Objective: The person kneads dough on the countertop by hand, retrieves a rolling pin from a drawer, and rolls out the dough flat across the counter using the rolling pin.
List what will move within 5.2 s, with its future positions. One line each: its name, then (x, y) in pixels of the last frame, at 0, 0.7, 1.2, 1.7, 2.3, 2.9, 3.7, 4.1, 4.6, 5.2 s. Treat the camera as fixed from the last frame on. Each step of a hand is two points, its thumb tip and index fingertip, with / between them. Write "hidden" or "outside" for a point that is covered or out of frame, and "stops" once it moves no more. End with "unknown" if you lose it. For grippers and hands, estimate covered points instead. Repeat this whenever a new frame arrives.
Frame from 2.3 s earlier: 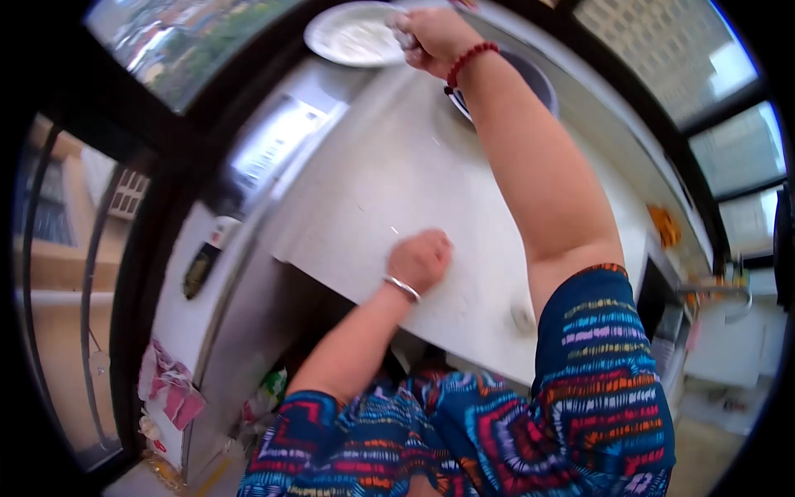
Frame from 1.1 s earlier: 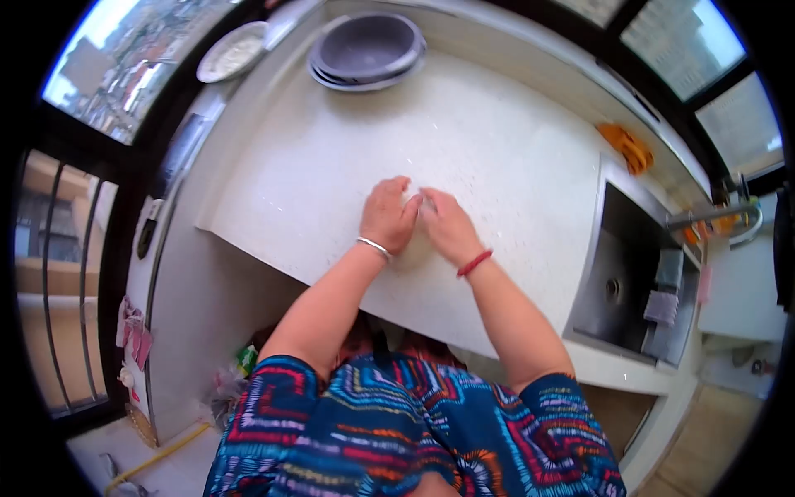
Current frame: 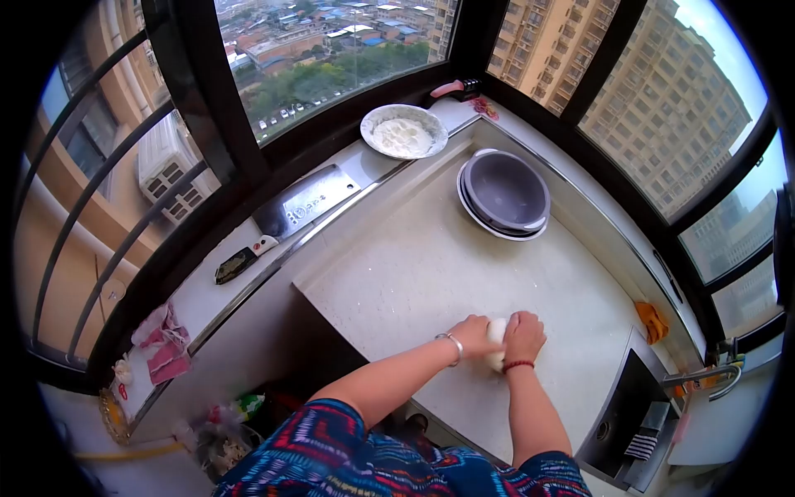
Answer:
white dough ball: (497, 342) (497, 357) (517, 354) (504, 355) (508, 373) (519, 362) (511, 378) (515, 361) (503, 373) (515, 363)
left hand: (501, 348)/(486, 331) (491, 364)/(485, 338) (522, 369)/(497, 349) (501, 366)/(483, 343) (498, 381)/(488, 359) (512, 377)/(503, 353) (498, 387)/(493, 365) (514, 348)/(501, 341) (500, 384)/(486, 366) (496, 379)/(491, 353)
right hand: (514, 316)/(515, 320) (513, 341)/(515, 341) (526, 324)/(532, 326) (519, 327)/(524, 331) (512, 371)/(516, 367) (523, 335)/(518, 339) (518, 344)/(521, 354) (529, 322)/(532, 323) (513, 354)/(514, 355) (527, 322)/(520, 331)

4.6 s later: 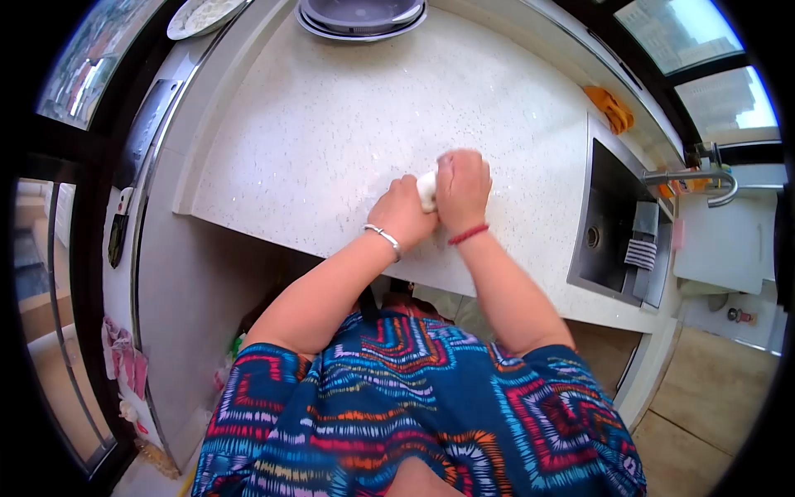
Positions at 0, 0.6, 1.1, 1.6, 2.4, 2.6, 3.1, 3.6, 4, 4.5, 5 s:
white dough ball: (432, 193) (440, 174) (421, 156) (406, 194) (389, 184) (390, 173) (438, 180) (465, 187) (469, 190) (506, 226) hidden
left hand: (435, 207)/(410, 190) (429, 202)/(406, 172) (414, 148)/(395, 151) (409, 222)/(383, 203) (398, 209)/(371, 192) (400, 190)/(379, 180) (434, 179)/(433, 151) (472, 198)/(479, 151) (474, 183)/(473, 143) (492, 129)/(475, 81) (585, 324)/(612, 319)
right hand: (436, 164)/(440, 167) (435, 120)/(434, 134) (413, 116)/(430, 110) (409, 161)/(409, 163) (388, 147)/(394, 149) (387, 138)/(395, 143) (436, 158)/(441, 146) (431, 173)/(440, 141) (438, 173)/(441, 142) (589, 193)/(531, 140) (577, 428)/(579, 407)

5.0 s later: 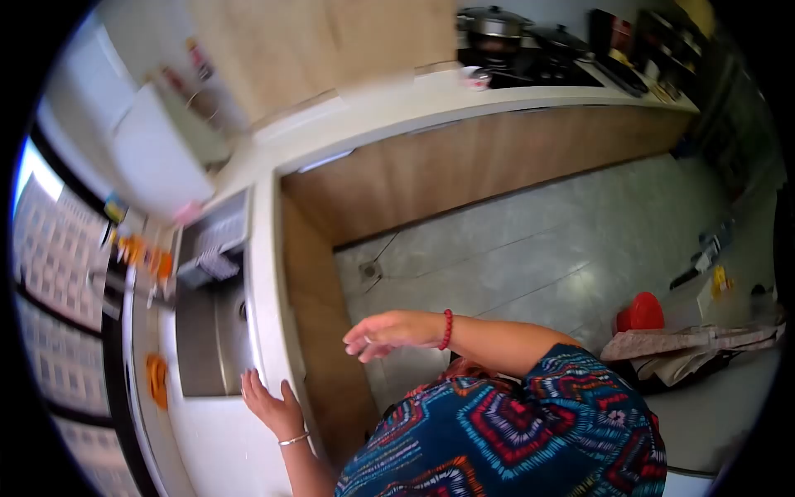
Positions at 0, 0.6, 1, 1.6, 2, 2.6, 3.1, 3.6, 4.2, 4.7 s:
left hand: (279, 385)/(251, 369) (375, 203)/(368, 190) (539, 137)/(541, 130) (580, 132)/(580, 127) (644, 124)/(643, 122) (660, 115)/(659, 113) (659, 97)/(658, 98) (661, 98)/(658, 94) (663, 98)/(663, 98) (680, 103)/(679, 100)
right hand: (363, 337)/(346, 337) (549, 168)/(541, 170) (620, 195)/(615, 194) (661, 144)/(657, 145) (693, 175)/(690, 175) (703, 156)/(700, 157) (686, 138)/(685, 139) (666, 130)/(665, 131) (653, 131)/(653, 132) (648, 136)/(646, 137)

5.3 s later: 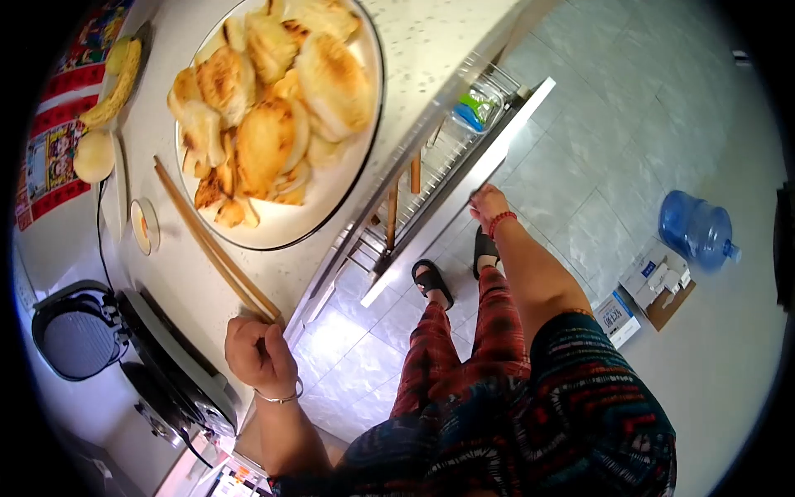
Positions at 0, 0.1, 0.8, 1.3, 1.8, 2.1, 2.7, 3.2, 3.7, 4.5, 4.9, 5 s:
thick wooden rolling pin: (416, 168) (416, 168) (416, 168) (494, 158) (487, 153) (498, 163) (664, 228) (320, 267) (225, 381) (257, 424) (308, 465) (316, 467)
wood-front drawer with wire basket: (457, 199) (476, 212) (528, 247) (525, 244) (525, 244) (525, 244) (525, 244) (525, 244) (525, 244) hidden hidden hidden
left hand: (259, 323)/(268, 332) (258, 319)/(267, 330) (246, 325)/(250, 335) (245, 337)/(246, 342) (255, 340)/(253, 333) (255, 335)/(254, 341) (286, 350)/(277, 351) (273, 485)/(265, 487) (352, 496)/outside outside outside outside
right hand: (472, 191)/(472, 190) (494, 207)/(494, 205) (532, 242)/(533, 242) (485, 215)/(496, 219) (476, 214)/(485, 213) (482, 226)/(488, 219) (552, 308)/(568, 304) (434, 408)/(444, 412) (313, 463)/(303, 464) (281, 473)/(276, 470) (298, 496)/(297, 492) outside/(301, 494)

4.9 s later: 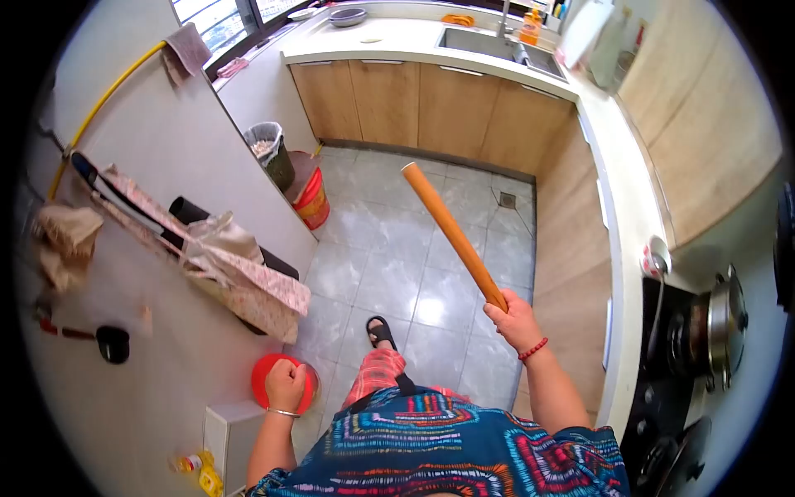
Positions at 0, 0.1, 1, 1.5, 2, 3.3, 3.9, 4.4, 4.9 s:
white dough ball: (370, 40) (370, 40) (370, 40) (370, 40) (373, 45) (365, 38) (346, 42) stops
thick wooden rolling pin: (462, 246) (447, 232) (431, 95) (469, 95) (468, 84) (390, 76) stops
left hand: (304, 364)/(294, 374) (299, 321)/(289, 331) (312, 109)/(308, 108) (358, 35)/(353, 32) (376, 38)/(370, 42) (361, 34)/(359, 35) (343, 38)/(340, 44) stops
right hand: (486, 306)/(490, 301) (465, 265)/(473, 263) (431, 61)/(435, 61) (423, 47)/(427, 48) (428, 41)/(432, 41) (363, 34)/(368, 37) (313, 6)/(311, 6) (295, 21)/(297, 21) (309, 8)/(310, 10)

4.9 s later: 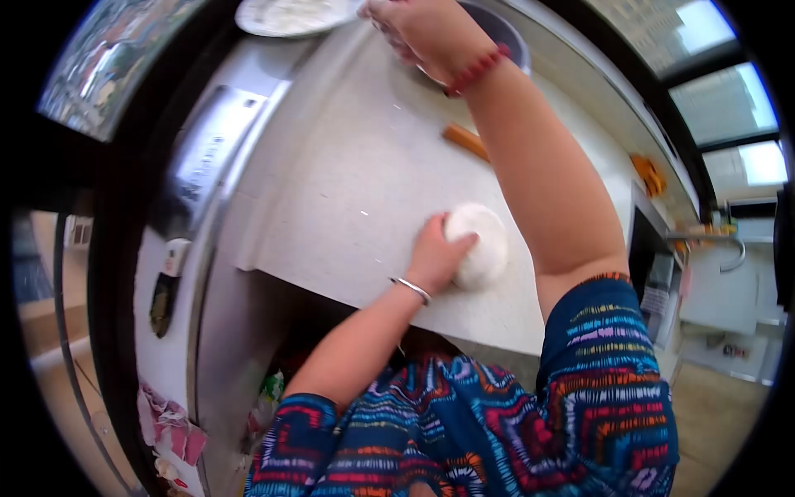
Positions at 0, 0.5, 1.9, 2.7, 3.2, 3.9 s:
white dough ball: (475, 246) (472, 250) (534, 272) (541, 267) (544, 264) (531, 268)
thick wooden rolling pin: (475, 144) (475, 144) (475, 144) (475, 144) (475, 144) (461, 163)
left hand: (474, 237)/(451, 215) (467, 239)/(450, 216) (439, 213)/(431, 215) (439, 216)/(432, 215) (440, 210)/(431, 214) (548, 262)/(529, 236)
right hand: (365, 13)/(366, 25) (581, 274)/(571, 271) (440, 20)/(422, 3) (281, 39)/(291, 24) (542, 277)/(552, 253) (568, 230)/(572, 220)

